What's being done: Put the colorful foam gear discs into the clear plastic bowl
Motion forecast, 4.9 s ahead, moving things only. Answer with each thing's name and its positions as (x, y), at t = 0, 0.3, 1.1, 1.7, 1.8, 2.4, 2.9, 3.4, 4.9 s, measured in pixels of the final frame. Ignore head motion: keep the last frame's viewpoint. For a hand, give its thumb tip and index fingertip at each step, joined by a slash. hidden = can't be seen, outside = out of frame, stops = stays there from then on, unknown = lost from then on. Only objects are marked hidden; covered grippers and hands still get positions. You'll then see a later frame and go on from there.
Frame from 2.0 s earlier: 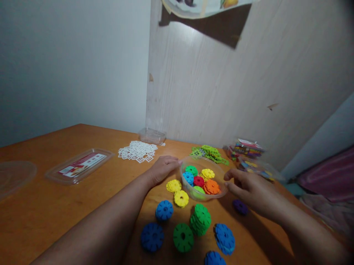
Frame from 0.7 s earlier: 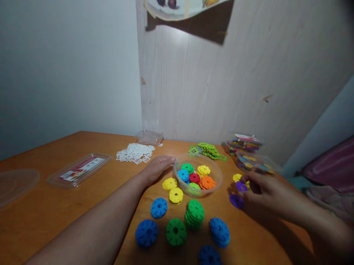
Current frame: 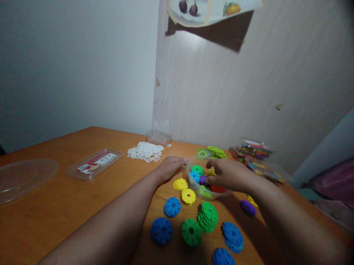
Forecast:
purple gear disc: (248, 207) (248, 207) (245, 203) (215, 173) (211, 174) (205, 179) (205, 179) (205, 179) hidden
purple gear disc: hidden hidden hidden (246, 207) (246, 207) (246, 207) (244, 204) (245, 183) (205, 179)
right hand: (208, 179)/(209, 170) (236, 181)/(238, 180) (250, 211)/(246, 205) (218, 179)/(216, 171) (214, 180)/(212, 171) (243, 190)/(245, 191) (249, 211)/(244, 203) (244, 188)/(244, 185) (246, 211)/(250, 211)

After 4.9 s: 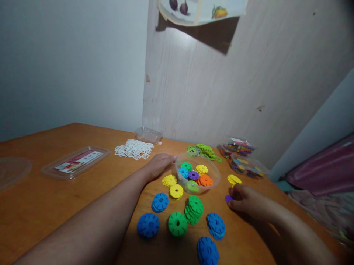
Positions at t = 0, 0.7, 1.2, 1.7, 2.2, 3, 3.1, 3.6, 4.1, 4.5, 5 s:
purple gear disc: (228, 199) (231, 187) (198, 171) (193, 175) stops
left hand: (177, 157)/(177, 166) (177, 157)/(178, 165) (177, 157)/(178, 165) (177, 157)/(178, 165) (175, 155)/(175, 164) (172, 150)/(169, 154) (173, 149)/(170, 153) (172, 169)/(166, 173) (175, 198)/(173, 195) (178, 201)/(173, 194) (178, 200)/(173, 190)
right hand: (229, 203)/(233, 203) (229, 183)/(233, 185) (202, 168)/(202, 168) (222, 161)/(224, 164) (220, 181)/(226, 192) (213, 180)/(217, 190) (213, 180)/(216, 190) stops

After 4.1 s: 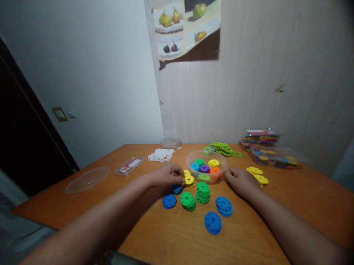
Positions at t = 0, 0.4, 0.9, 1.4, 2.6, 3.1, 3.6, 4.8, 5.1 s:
yellow gear disc: (189, 180) (189, 179) (189, 179) (189, 179) (188, 155) (200, 156) (215, 161) stops
left hand: (186, 183)/(186, 182) (190, 186)/(188, 182) (191, 186)/(188, 180) (191, 187)/(188, 180) (188, 160)/(189, 156) (199, 161)/(199, 155) (214, 165)/(213, 157) (189, 186)/(185, 181) (188, 187)/(185, 182)

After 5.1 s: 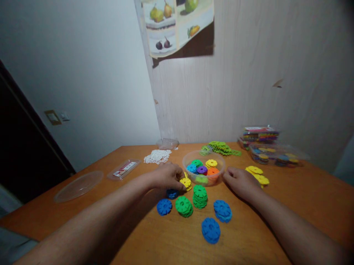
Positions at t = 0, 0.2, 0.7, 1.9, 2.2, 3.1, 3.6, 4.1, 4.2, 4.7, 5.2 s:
yellow gear disc: (186, 182) (185, 181) (185, 182) (211, 158) (213, 160) (213, 159) stops
left hand: (185, 191)/(182, 185) (183, 188)/(181, 184) (185, 192)/(184, 182) (212, 164)/(209, 156) (215, 165)/(210, 158) (216, 165)/(209, 158) (202, 164)/(200, 164) (200, 192)/(200, 186) (200, 196)/(200, 189) (200, 197)/(201, 187) (207, 201)/(203, 194)

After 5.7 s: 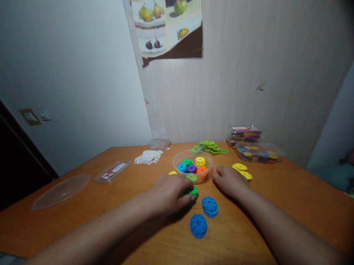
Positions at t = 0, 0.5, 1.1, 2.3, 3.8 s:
green gear disc: (193, 191) (190, 192) (189, 192) (189, 194) (197, 167)
left hand: (194, 199)/(191, 195) (187, 199)/(185, 197) (173, 185)/(180, 180) (162, 170)/(164, 171) (162, 170)/(165, 171)
right hand: (216, 173)/(218, 180) (200, 180)/(208, 189) (191, 197)/(190, 191) (188, 195)/(188, 190) (195, 171)/(199, 167)

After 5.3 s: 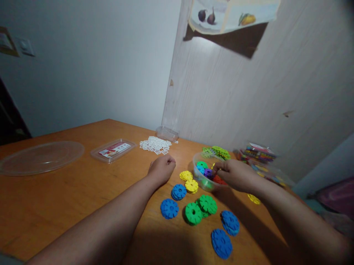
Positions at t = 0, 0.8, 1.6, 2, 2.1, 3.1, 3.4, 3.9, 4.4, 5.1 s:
green gear disc: (209, 204) (208, 203) (208, 184) (208, 184) (208, 184) (208, 184) (208, 184) hidden hidden hidden
green gear disc: hidden hidden (210, 204) (210, 204) (210, 204) (209, 204) (210, 204) (215, 175) (208, 183) (208, 183)
right hand: (219, 173)/(216, 177) (211, 215)/(206, 207) (217, 175)/(221, 174) (223, 212)/(221, 205) (219, 217)/(213, 201) (213, 217)/(209, 204) (214, 217)/(209, 203) (216, 178)/(217, 169) (219, 214)/(215, 203) (216, 210)/(212, 197)

